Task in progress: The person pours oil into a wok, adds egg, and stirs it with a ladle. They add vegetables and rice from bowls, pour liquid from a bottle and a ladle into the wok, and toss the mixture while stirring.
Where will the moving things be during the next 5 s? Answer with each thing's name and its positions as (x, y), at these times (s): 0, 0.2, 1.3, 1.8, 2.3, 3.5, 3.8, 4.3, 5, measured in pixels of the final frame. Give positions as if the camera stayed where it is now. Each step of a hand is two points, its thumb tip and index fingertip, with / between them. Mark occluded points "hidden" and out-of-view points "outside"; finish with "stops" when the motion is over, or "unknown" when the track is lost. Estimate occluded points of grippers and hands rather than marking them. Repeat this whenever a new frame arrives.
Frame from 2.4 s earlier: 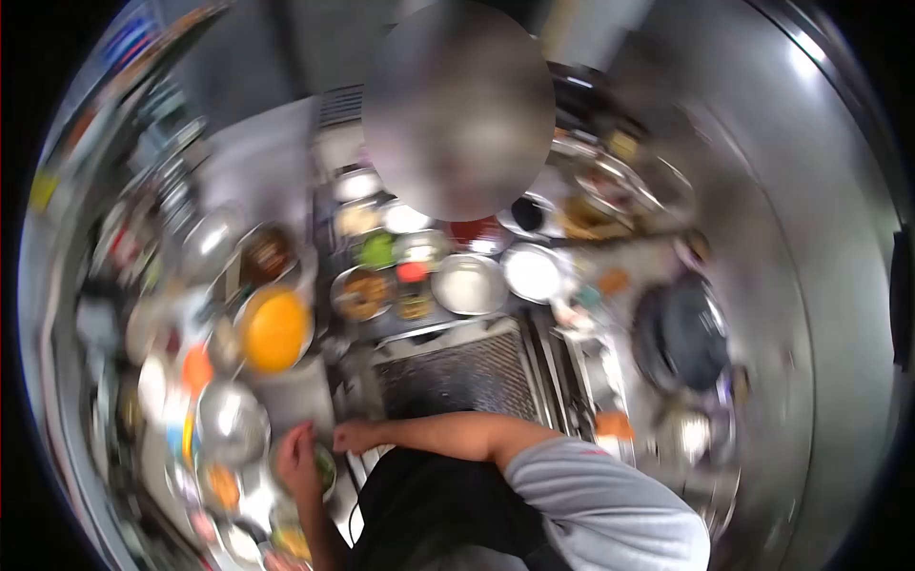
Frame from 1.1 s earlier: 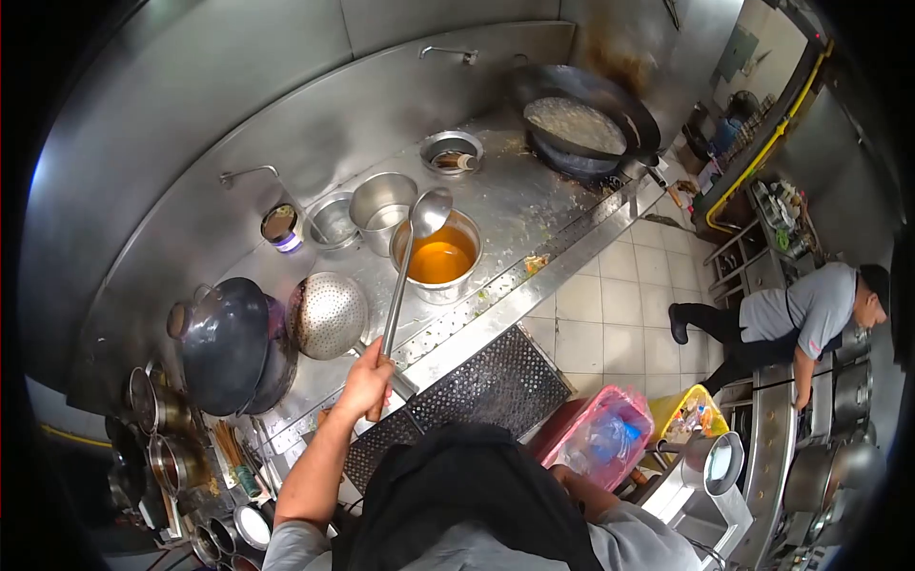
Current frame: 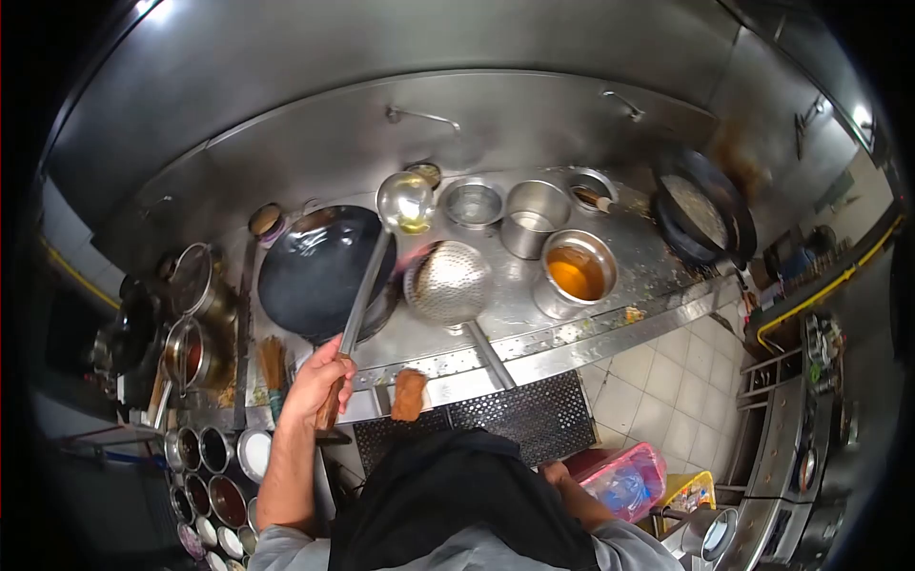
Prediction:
steel ladle with wooden handle: (369, 278) (309, 279) (258, 515) outside outside outside outside outside (286, 326)
left hand: (346, 363)/(352, 336) (298, 350)/(294, 321) (327, 566)/(301, 542) outside outside outside outside outside (299, 372)/(297, 353)
right hand: (535, 471)/(535, 476) (518, 457)/(516, 459) (529, 403)/(532, 404) (466, 434)/(470, 433) (460, 452)/(463, 448) (482, 443)/(479, 440) (487, 437)/(482, 437) (450, 457)/(446, 462) (450, 447)/(452, 444)

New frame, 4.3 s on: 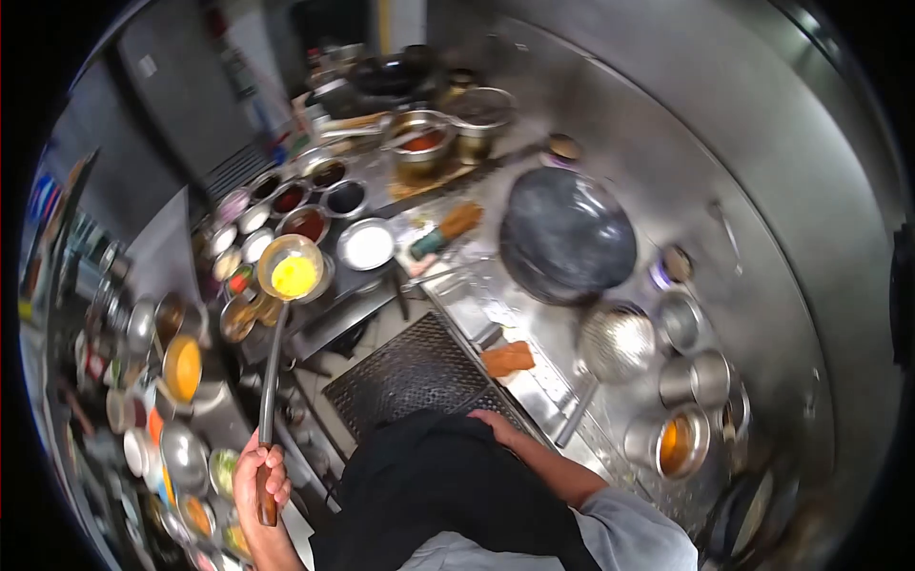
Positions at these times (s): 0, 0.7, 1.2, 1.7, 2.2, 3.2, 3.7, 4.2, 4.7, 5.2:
steel ladle with wooden handle: (273, 364) (523, 218) (528, 214) (527, 217) (524, 225) (527, 217) (523, 221) (540, 223) (531, 230) (522, 234)
orange cloth: (508, 358) (508, 358) (508, 358) (508, 358) (509, 355) (536, 363) (551, 364) (546, 366) (551, 385) (548, 365)
left hand: (259, 449)/(267, 423) (492, 251)/(503, 239) (488, 234)/(505, 227) (485, 241)/(500, 236) (491, 240)/(503, 235) (482, 230)/(496, 220) (480, 233)/(496, 221) (491, 238)/(505, 224) (494, 253)/(504, 235) (478, 248)/(489, 233)
right hand: (473, 422)/(464, 420) (483, 418)/(485, 418) (457, 433)/(456, 434) (493, 404)/(495, 407) (506, 353)/(526, 362) (556, 370)/(537, 353) (567, 373)/(551, 350) (564, 372)/(547, 355) (572, 387)/(553, 372) (571, 369)/(551, 351)

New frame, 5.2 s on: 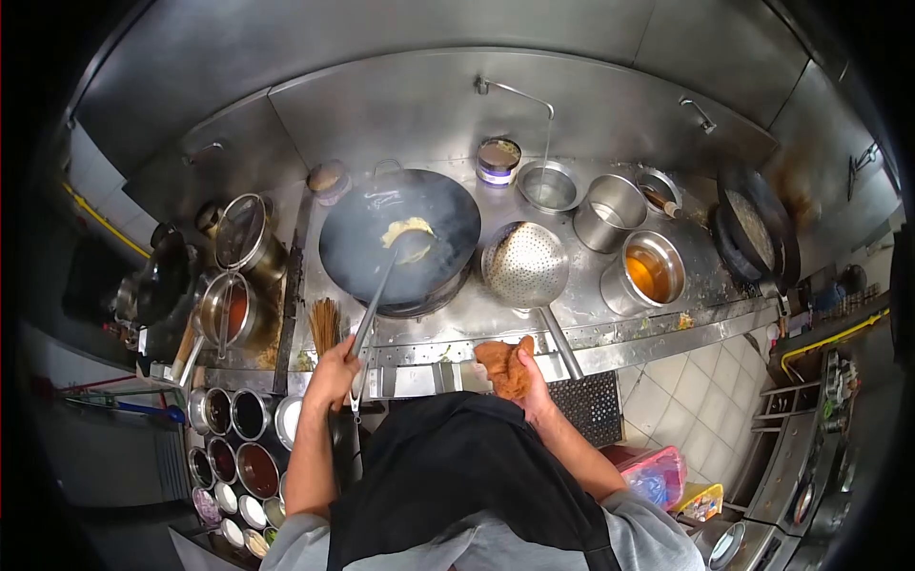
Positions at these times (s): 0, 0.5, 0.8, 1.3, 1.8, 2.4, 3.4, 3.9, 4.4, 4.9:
steel ladle with wooden handle: (372, 307) (365, 280) (350, 297) (339, 321) (331, 332) (304, 306) (305, 305) (390, 319) (640, 281) (634, 296)
black wok with loop handles: (399, 238) (399, 238) (396, 238) (401, 251) (400, 265) (405, 261) (410, 275) (423, 285) (441, 291) (431, 301)
orange cloth: (505, 365) (420, 325) (406, 313) (407, 325) (417, 350) (409, 340) (427, 373) (455, 382) (509, 377) (506, 396)
left hand: (359, 360)/(352, 336) (348, 329)/(343, 304) (334, 350)/(331, 324) (308, 382)/(311, 352) (302, 419)/(299, 382) (274, 401)/(268, 365) (273, 419)/(266, 378) (350, 420)/(348, 380) (623, 311)/(633, 289) (474, 550)/(467, 546)
right hand: (522, 351)/(494, 353) (434, 302)/(415, 315) (412, 294)/(401, 307) (410, 307)/(406, 309) (421, 338)/(412, 340) (416, 324)/(410, 327) (433, 356)/(426, 354) (453, 367)/(445, 366) (497, 367)/(488, 375) (493, 372)/(482, 380)

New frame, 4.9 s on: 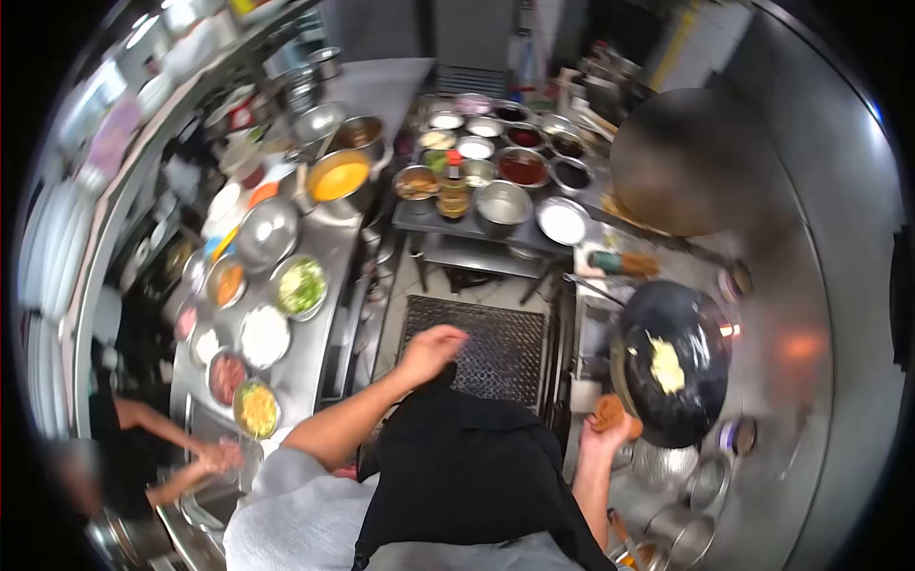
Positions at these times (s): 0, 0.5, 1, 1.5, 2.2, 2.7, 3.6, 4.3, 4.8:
black wok with loop handles: (671, 364) (677, 362) (676, 365) (665, 365) (668, 365) (674, 361) (686, 357) (705, 343) (708, 342)
orange cloth: (613, 415) (616, 412) (618, 420) (608, 417) (616, 415) (617, 420) (639, 412) (669, 369) (660, 356)
steel bowl for chopped vegetables and rice: (299, 287) (294, 283) (298, 278) (615, 277) (741, 298) (285, 285) (190, 386) (202, 372) hidden
left hand: (460, 349)/(466, 345) (300, 304)/(308, 304) (301, 300)/(301, 297) (547, 277)/(553, 271) (698, 299)/(695, 296) (302, 317)/(303, 314) (198, 397)/(206, 396) (418, 236)/(404, 218) (467, 179)/(439, 161)
right hand: (626, 408)/(617, 398) (631, 407)/(622, 398) (631, 413)/(622, 403) (623, 414)/(617, 405) (632, 409)/(622, 399) (634, 411)/(623, 403) (651, 405)/(640, 394) (680, 366)/(675, 358) (676, 356)/(663, 351)

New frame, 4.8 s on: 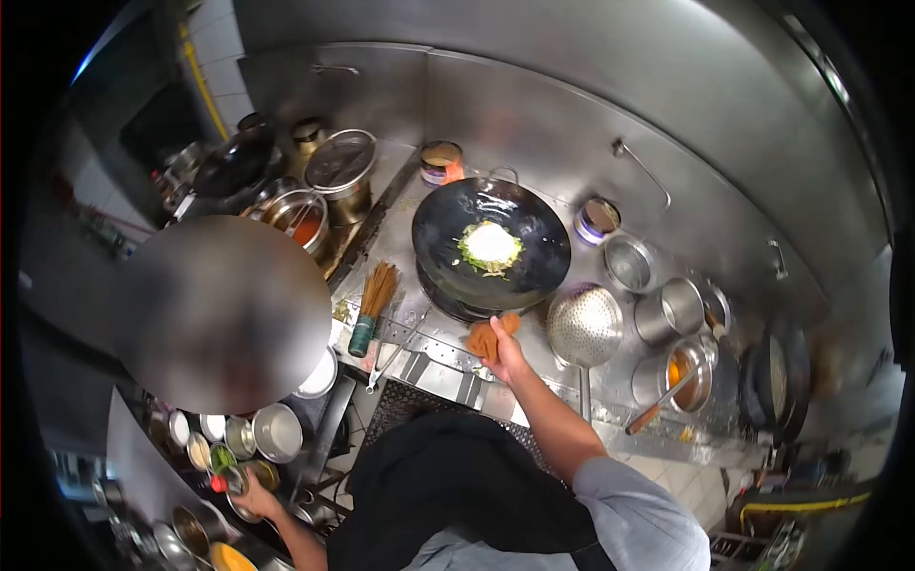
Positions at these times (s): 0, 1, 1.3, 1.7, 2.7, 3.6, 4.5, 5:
steel ladle with wooden handle: (669, 394) (669, 394) (669, 394) (669, 394) (669, 394) (495, 279) (485, 198) (502, 183)
orange cloth: (488, 337) (548, 469) (553, 452) (553, 440) (592, 489) (576, 467) (526, 417) (526, 403)
sauce bottle with red cap: (243, 481) (421, 257) (400, 255) (332, 424) (255, 475) (255, 475) hidden hidden
left hand: (248, 469)/(227, 487) (431, 269)/(422, 241) (417, 265)/(392, 233) (343, 417)/(304, 411) (499, 435)/(499, 429) (466, 334)/(469, 320) (488, 154)/(482, 174) (519, 143)/(508, 157)
right hand: (496, 319)/(483, 328) (562, 457)/(548, 454) (563, 443)/(548, 443) (554, 436)/(546, 438) (594, 482)/(585, 481) (579, 460)/(571, 457) (536, 411)/(528, 410) (545, 392)/(529, 395)

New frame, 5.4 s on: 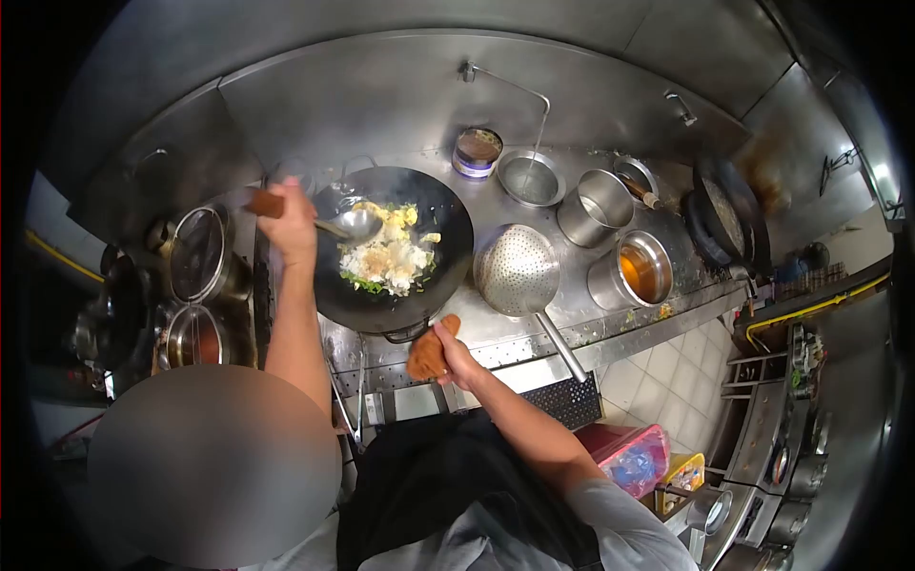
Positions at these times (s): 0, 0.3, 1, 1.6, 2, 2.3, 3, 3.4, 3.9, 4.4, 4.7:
steel ladle with wooden handle: (317, 223) (339, 260) (311, 268) (339, 258) (342, 240) (348, 227) (347, 216) (325, 207) (323, 228) (335, 252) (338, 206)
black wok with loop handles: (387, 250) (385, 250) (406, 300) (398, 272) (387, 253) stops
orange cloth: (430, 351) (412, 341) (454, 412) (418, 355) (432, 357) (483, 386) (502, 395) (502, 393) (505, 400) (449, 371) (406, 341)
left hand: (288, 173)/(290, 195) (313, 208)/(311, 232) (255, 200)/(261, 237) (306, 199)/(309, 222) (329, 189)/(328, 212) (343, 187)/(339, 209) (332, 158)/(331, 182) (314, 158)/(315, 180) (299, 179)/(298, 198) (336, 200)/(333, 226) (337, 166)/(334, 190)
right hand: (437, 325)/(423, 344) (408, 325)/(400, 333) (446, 391)/(433, 386) (418, 342)/(407, 344) (432, 337)/(423, 347) (485, 373)/(473, 380) (507, 377)/(489, 383) (508, 378)/(490, 384) (514, 384)/(494, 391) (458, 344)/(441, 363) (404, 323)/(394, 333)

